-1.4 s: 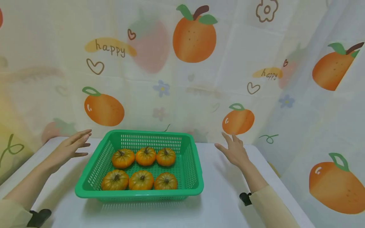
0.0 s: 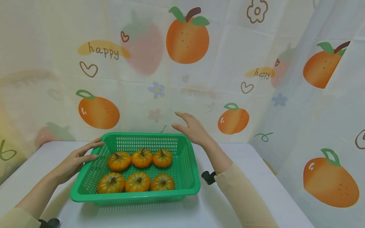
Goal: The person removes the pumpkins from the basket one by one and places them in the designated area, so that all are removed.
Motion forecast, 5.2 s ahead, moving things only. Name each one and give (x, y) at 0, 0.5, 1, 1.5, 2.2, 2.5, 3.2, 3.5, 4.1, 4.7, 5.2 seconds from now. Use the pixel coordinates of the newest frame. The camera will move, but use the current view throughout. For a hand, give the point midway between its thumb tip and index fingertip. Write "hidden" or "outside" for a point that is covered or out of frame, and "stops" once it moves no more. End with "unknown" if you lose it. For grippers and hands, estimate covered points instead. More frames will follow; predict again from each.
small orange pumpkin: (163, 159) (163, 159) (163, 159) (163, 159) (163, 159) (162, 160) (162, 160) (162, 160) (162, 157) (162, 150) (167, 139)
right hand: (171, 118) (159, 126) (157, 138) (156, 146) (156, 154) (157, 157) (159, 158) (159, 158) (160, 155) (159, 148) (164, 138)

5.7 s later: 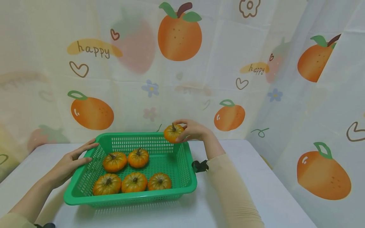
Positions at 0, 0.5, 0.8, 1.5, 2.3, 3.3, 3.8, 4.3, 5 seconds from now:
small orange pumpkin: (174, 134) (186, 130) (191, 130) (203, 141) (206, 153) stops
right hand: (171, 132) (183, 129) (188, 129) (200, 140) (203, 151) (204, 150) (207, 145) (203, 132) (186, 122)

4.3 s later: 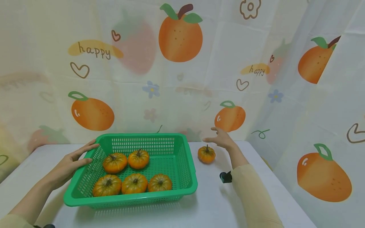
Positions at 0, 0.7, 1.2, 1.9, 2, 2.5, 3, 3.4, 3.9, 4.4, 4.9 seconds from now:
right hand: (204, 133) (186, 123) (167, 120) (144, 128) (142, 130) (134, 137) (133, 143) (134, 146) (135, 150) (134, 153) (134, 158)

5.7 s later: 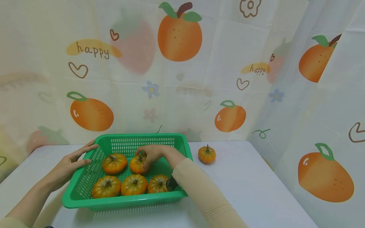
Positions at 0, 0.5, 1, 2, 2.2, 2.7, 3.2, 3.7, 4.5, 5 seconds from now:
small orange pumpkin: (140, 165) (143, 163) (149, 158) (157, 140) (160, 138) (171, 135) (182, 134) (193, 133) (211, 133) (218, 138)
right hand: (136, 161) (138, 159) (143, 156) (152, 138) (155, 135) (166, 133) (178, 133) (189, 131) (207, 132) (214, 136)

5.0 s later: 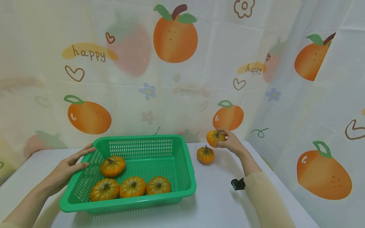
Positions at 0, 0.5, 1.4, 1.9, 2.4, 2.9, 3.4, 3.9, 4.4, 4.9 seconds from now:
small orange pumpkin: (216, 139) (224, 145) (225, 154) (224, 154) stops
right hand: (212, 136) (219, 142) (221, 150) (220, 152) (219, 152) (220, 152) (220, 149) (222, 137) (214, 130) (201, 123)

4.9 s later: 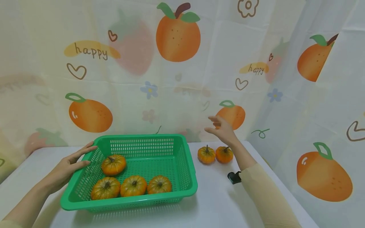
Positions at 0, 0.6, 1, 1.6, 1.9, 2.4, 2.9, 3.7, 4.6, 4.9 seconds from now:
right hand: (203, 123) (176, 117) (156, 119) (129, 132) (118, 137) (110, 143) (109, 153) (110, 159) (112, 165) (111, 165)

